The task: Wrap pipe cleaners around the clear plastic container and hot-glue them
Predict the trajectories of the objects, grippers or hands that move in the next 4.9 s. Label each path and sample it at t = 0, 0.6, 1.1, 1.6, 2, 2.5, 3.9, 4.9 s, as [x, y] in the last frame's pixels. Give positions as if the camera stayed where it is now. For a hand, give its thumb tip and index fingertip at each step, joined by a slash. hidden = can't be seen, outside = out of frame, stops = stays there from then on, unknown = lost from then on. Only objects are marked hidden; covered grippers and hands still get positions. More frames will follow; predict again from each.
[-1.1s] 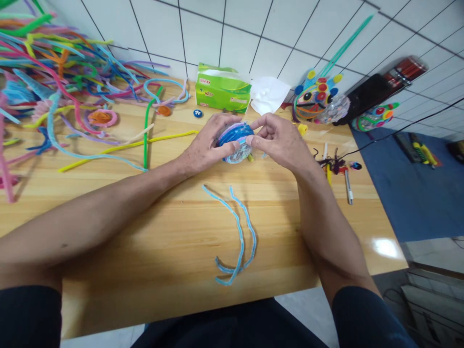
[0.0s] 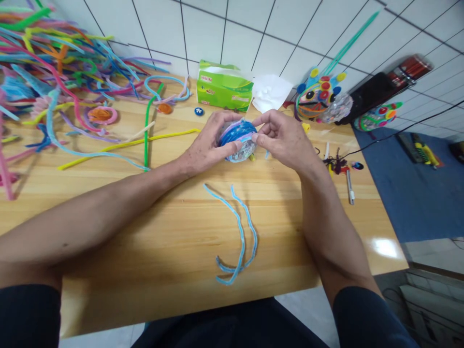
yellow hot glue gun: [305, 127] [305, 127] [305, 127] [305, 127] [305, 127] hidden [297, 150] [290, 148]
right hand: [243, 139]/[249, 129] [241, 137]/[249, 127] [238, 139]/[246, 128] [242, 135]/[251, 125] [313, 99]/[330, 88] unknown

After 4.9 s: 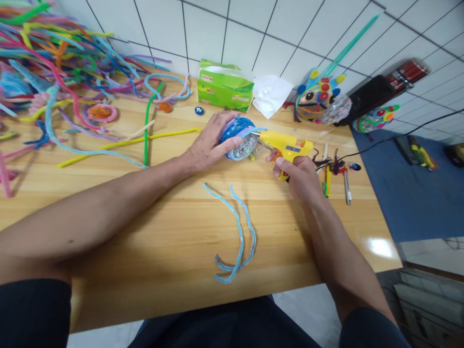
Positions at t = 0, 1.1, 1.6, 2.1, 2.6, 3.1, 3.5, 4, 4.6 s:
yellow hot glue gun: [289, 149] [290, 130] [293, 131] stops
left hand: [241, 143]/[244, 116] [238, 139]/[240, 113] [233, 139]/[235, 112] [230, 145]/[235, 113] stops
right hand: [269, 159]/[273, 157] [272, 146]/[283, 147] [271, 143]/[280, 148] [272, 144]/[280, 149] [271, 143]/[282, 150] [270, 144]/[280, 146] [270, 144]/[280, 146] stops

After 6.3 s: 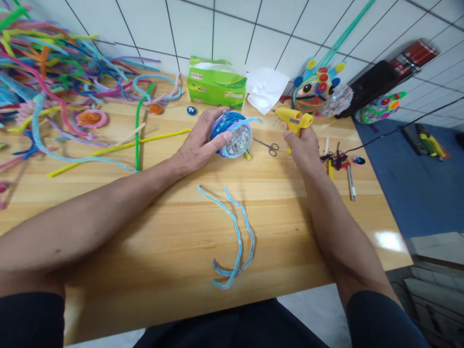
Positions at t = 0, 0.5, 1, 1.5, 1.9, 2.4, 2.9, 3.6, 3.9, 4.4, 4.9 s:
left hand: [227, 141]/[230, 111] [231, 139]/[234, 112] [232, 138]/[236, 113] [232, 138]/[235, 113] [232, 138]/[236, 113] [238, 150]/[241, 118] [238, 151]/[241, 119] [237, 151]/[240, 120] [237, 151]/[239, 123] [236, 147]/[233, 121] [236, 148]/[234, 121]
right hand: [283, 132]/[286, 128] [277, 133]/[275, 116] [254, 135]/[246, 127] [253, 138]/[243, 132] [250, 141]/[241, 131] [250, 139]/[249, 143] [250, 139]/[250, 146] [249, 140]/[250, 146] [248, 140]/[249, 147] [249, 143]/[247, 147] [246, 141]/[250, 146]

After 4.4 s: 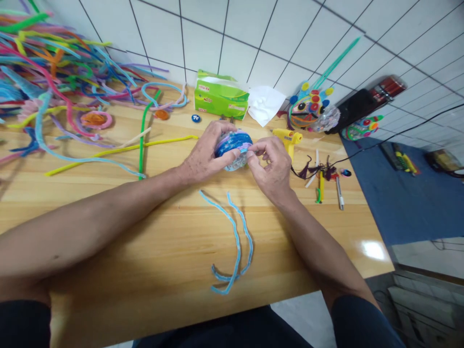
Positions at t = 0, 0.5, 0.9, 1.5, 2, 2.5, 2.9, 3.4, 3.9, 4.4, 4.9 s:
left hand: [239, 155]/[236, 131] [239, 156]/[238, 132] [238, 153]/[237, 129] [240, 152]/[240, 130] [238, 150]/[240, 132] [237, 150]/[239, 130] [236, 154]/[239, 126] [230, 172]/[237, 125] stops
right hand: [251, 153]/[248, 156] [248, 150]/[251, 155] [243, 146]/[252, 152] [242, 147]/[248, 152] [239, 148]/[245, 152] [242, 148]/[251, 153] [242, 146]/[254, 153] [244, 143]/[253, 152] [245, 143]/[248, 137] stops

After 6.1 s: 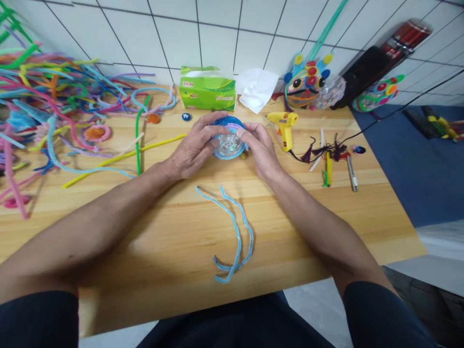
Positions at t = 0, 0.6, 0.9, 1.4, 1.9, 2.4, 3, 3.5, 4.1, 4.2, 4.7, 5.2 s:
left hand: [217, 147]/[230, 132] [220, 146]/[232, 132] [218, 145]/[230, 133] [217, 147]/[231, 134] [217, 147]/[232, 134] [217, 147]/[232, 134] [221, 159]/[231, 134] [219, 158]/[231, 133] [219, 152]/[232, 133] [219, 152]/[232, 133] [219, 153]/[231, 133] [218, 148]/[232, 134]
right hand: [234, 126]/[240, 128] [234, 125]/[240, 128] [234, 125]/[241, 128] [234, 125]/[241, 128] [233, 125]/[240, 128] [235, 127]/[241, 128] [235, 123]/[239, 127] [234, 125]/[239, 127] [235, 127]/[240, 128] [235, 126]/[242, 128] [237, 130]/[244, 136] [236, 130]/[246, 141]

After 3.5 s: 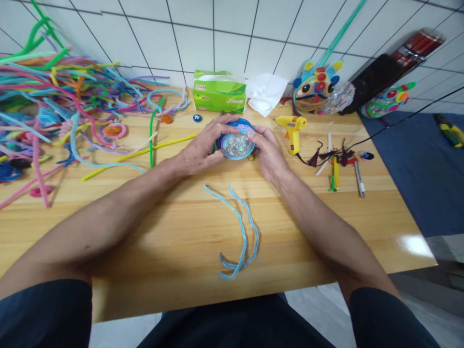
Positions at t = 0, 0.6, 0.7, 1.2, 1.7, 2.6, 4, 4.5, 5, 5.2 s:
left hand: [229, 158]/[241, 135] [229, 152]/[241, 134] [230, 152]/[242, 134] [229, 153]/[241, 135] [229, 148]/[242, 135] [229, 155]/[237, 116] [236, 142]/[240, 123] [233, 138]/[237, 119] stops
right hand: [245, 127]/[248, 129] [245, 129]/[250, 130] [245, 128]/[251, 130] [247, 132]/[253, 138] [246, 132]/[255, 143] [245, 133]/[247, 128] [236, 133]/[238, 125] [232, 164]/[239, 120] [229, 157]/[238, 120] [228, 156]/[236, 121]

